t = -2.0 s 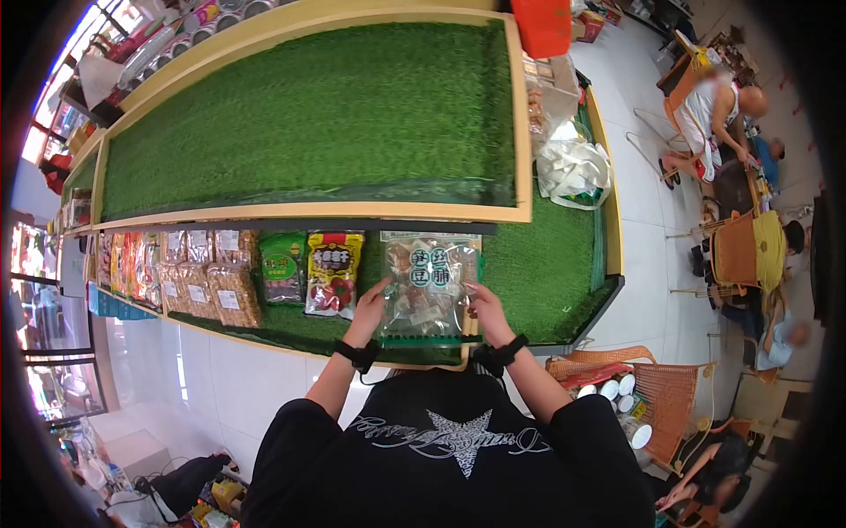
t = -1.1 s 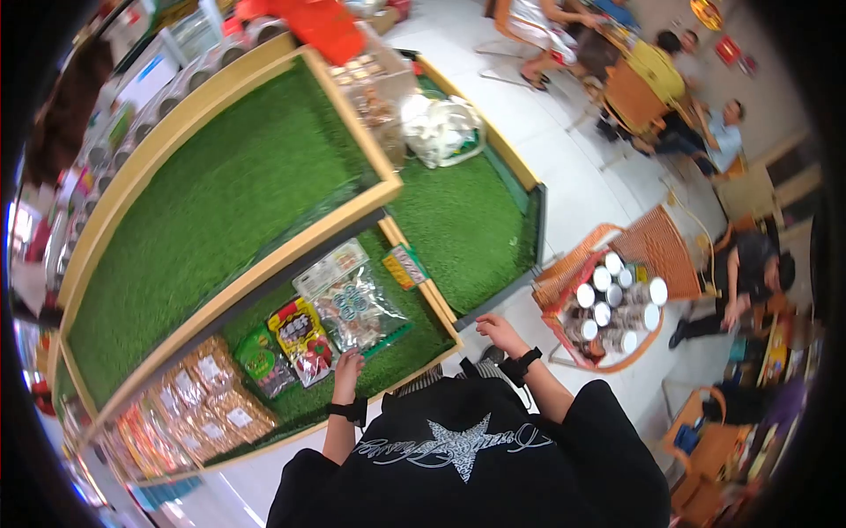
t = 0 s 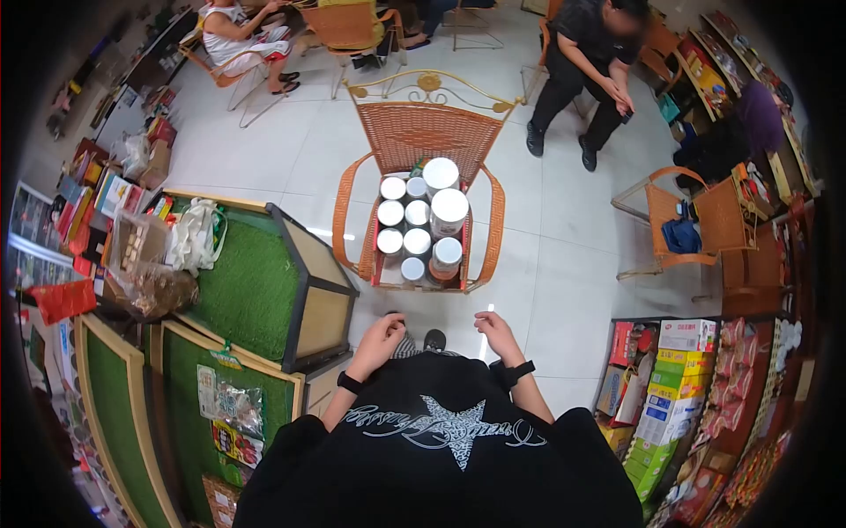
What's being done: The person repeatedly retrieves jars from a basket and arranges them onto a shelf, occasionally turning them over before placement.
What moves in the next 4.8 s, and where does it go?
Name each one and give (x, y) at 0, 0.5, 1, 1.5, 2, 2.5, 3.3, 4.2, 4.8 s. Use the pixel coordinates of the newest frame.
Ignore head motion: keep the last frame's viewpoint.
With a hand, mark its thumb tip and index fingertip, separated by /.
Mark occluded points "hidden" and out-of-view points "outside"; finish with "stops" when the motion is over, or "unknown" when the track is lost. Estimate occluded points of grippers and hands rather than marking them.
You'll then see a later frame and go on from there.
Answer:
large clear jar with patterned foil lid: (440, 177) (440, 177) (441, 180) (439, 170) (460, 243) (406, 415) outside outside outside
left hand: (402, 332)/(402, 319) (431, 262)/(424, 245) (436, 193)/(422, 180) (432, 183)/(432, 172) (473, 292)/(419, 233) (453, 436)/(358, 441) outside outside outside
right hand: (476, 322)/(474, 316) (471, 263)/(479, 253) (443, 194)/(465, 177) (444, 189)/(458, 172) (496, 292)/(489, 222) (468, 424)/(419, 377) outside outside outside

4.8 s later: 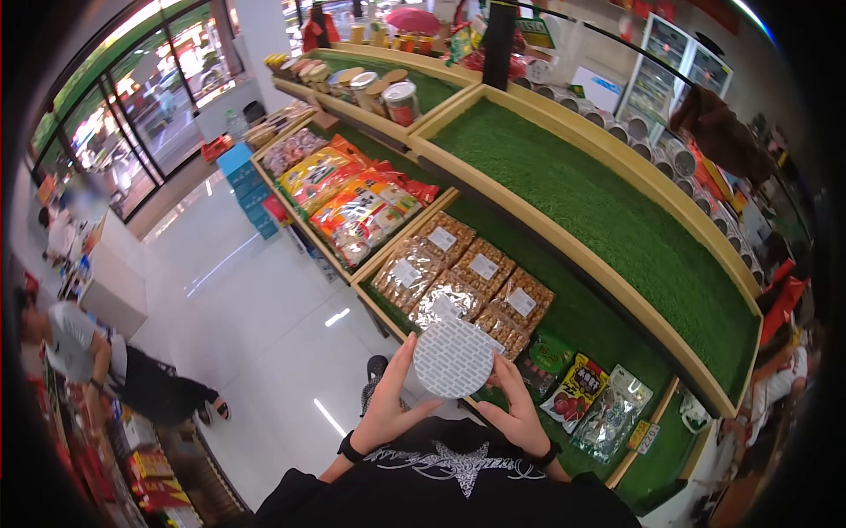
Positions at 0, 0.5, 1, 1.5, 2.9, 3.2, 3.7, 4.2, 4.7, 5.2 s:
large clear jar with patterned foil lid: (453, 359) (444, 221) (445, 117) (444, 124) stops
left hand: (437, 401)/(412, 337) (416, 252)/(419, 195) (426, 134)/(429, 98) (406, 190)/(410, 169) outside outside outside outside outside outside
right hand: (476, 407)/(488, 354) (442, 261)/(473, 224) (443, 142)/(470, 120) (453, 210)/(464, 193) outside outside outside outside outside unknown

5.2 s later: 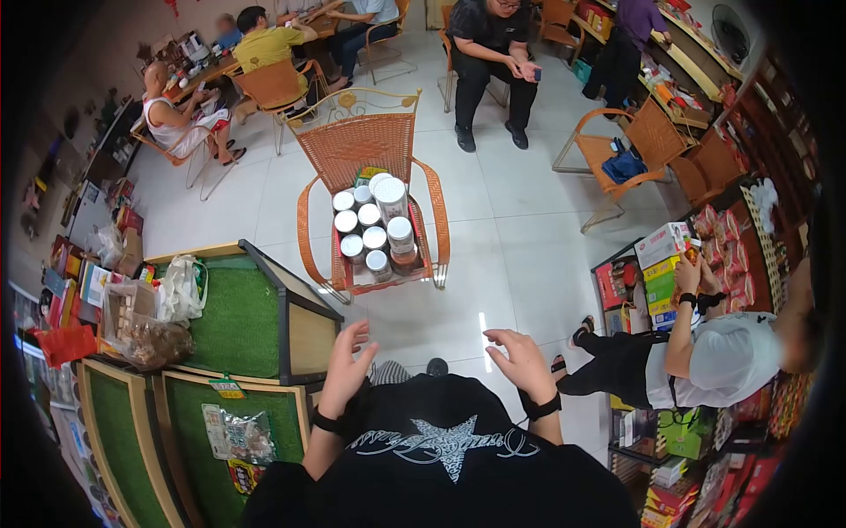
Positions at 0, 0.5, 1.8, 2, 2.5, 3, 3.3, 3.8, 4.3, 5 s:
large clear jar with patterned foil lid: (390, 197) (390, 197) (405, 219) (402, 210) (385, 227) (381, 292) (404, 395) (468, 478) outside outside
left hand: (374, 347)/(365, 322) (371, 263)/(363, 240) (392, 218)/(379, 193) (390, 210)/(373, 187) (395, 215)/(343, 206) (409, 288)/(343, 313) (447, 409)/(397, 455) (502, 493)/(489, 525) outside outside
right hand: (488, 349)/(488, 336) (474, 281)/(474, 268) (393, 214)/(398, 183) (391, 210)/(391, 180) (397, 213)/(353, 180) (413, 275)/(351, 284) (441, 393)/(376, 410) (490, 490)/(449, 520) outside outside

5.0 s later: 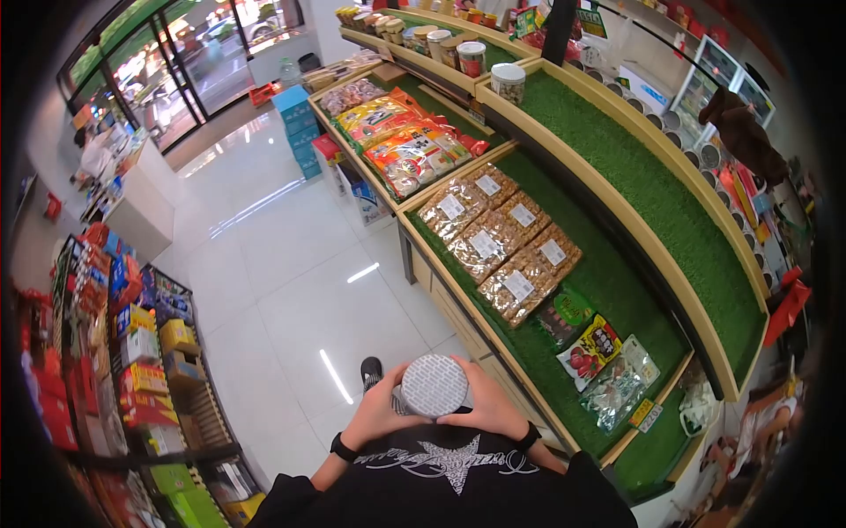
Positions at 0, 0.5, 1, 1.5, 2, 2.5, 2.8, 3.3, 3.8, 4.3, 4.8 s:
large clear jar with patterned foil lid: (434, 385) (340, 286) (421, 253) (437, 251) (435, 246) (437, 244) (437, 244) (437, 241) (433, 249) stops
left hand: (429, 420)/(410, 364) (323, 308)/(339, 264) (406, 265)/(431, 233) (419, 258)/(445, 234) (421, 256)/(449, 232) (424, 246)/(449, 231) (425, 245)/(450, 230) (430, 251)/(452, 233) (432, 252)/(454, 235) (429, 251)/(449, 233) (417, 255)/(445, 235)
right hand: (438, 422)/(453, 356) (324, 309)/(365, 267) (404, 265)/(440, 246) (420, 263)/(455, 243) (420, 260)/(455, 235) (423, 257)/(456, 231) (425, 256)/(453, 231) (432, 232)/(454, 216) (430, 256)/(451, 244) (428, 246)/(451, 238) (421, 263)/(453, 236)

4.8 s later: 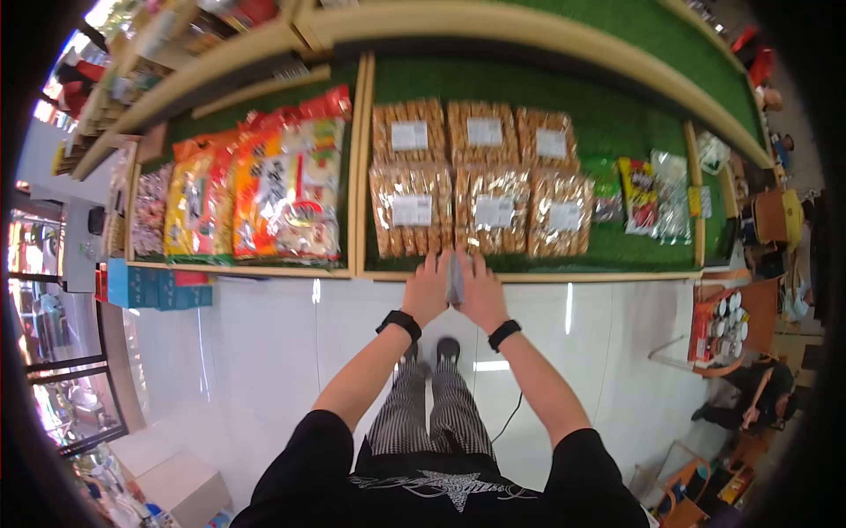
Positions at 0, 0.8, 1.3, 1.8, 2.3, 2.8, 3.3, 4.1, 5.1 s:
large clear jar with patterned foil lid: (455, 277) (510, 251) outside outside stops
left hand: (442, 299)/(445, 250) (500, 333)/(465, 145) outside (419, 10)/outside (537, 323)/(561, 277) (679, 402)/(694, 376) (699, 397)/(712, 379) (744, 341)/(755, 327) (764, 348)/(773, 331)
right hand: (456, 302)/(461, 245) (510, 320)/(555, 157) outside (455, 13)/outside (640, 335)/(656, 326) (674, 448)/(684, 445) (668, 451)/(671, 449) (730, 389)/(731, 389) (753, 382)/(753, 381)

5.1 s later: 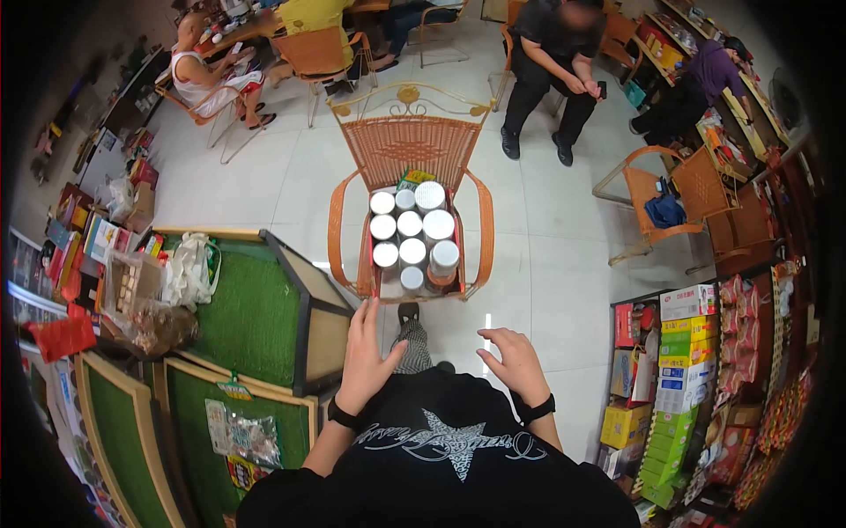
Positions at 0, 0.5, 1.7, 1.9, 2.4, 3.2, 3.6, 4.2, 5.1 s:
large clear jar with patterned foil lid: (439, 226) (439, 226) (433, 188) (409, 194) (357, 397) outside outside outside outside
left hand: (403, 344)/(374, 300) (399, 233)/(391, 201) (419, 211)/(403, 180) (417, 228)/(368, 186) (409, 408)/(324, 423) outside outside outside unknown
right hand: (480, 353)/(483, 335) (471, 240)/(476, 228) (453, 215)/(449, 172) (442, 221)/(421, 166) (420, 395)/(339, 352) outside outside outside outside

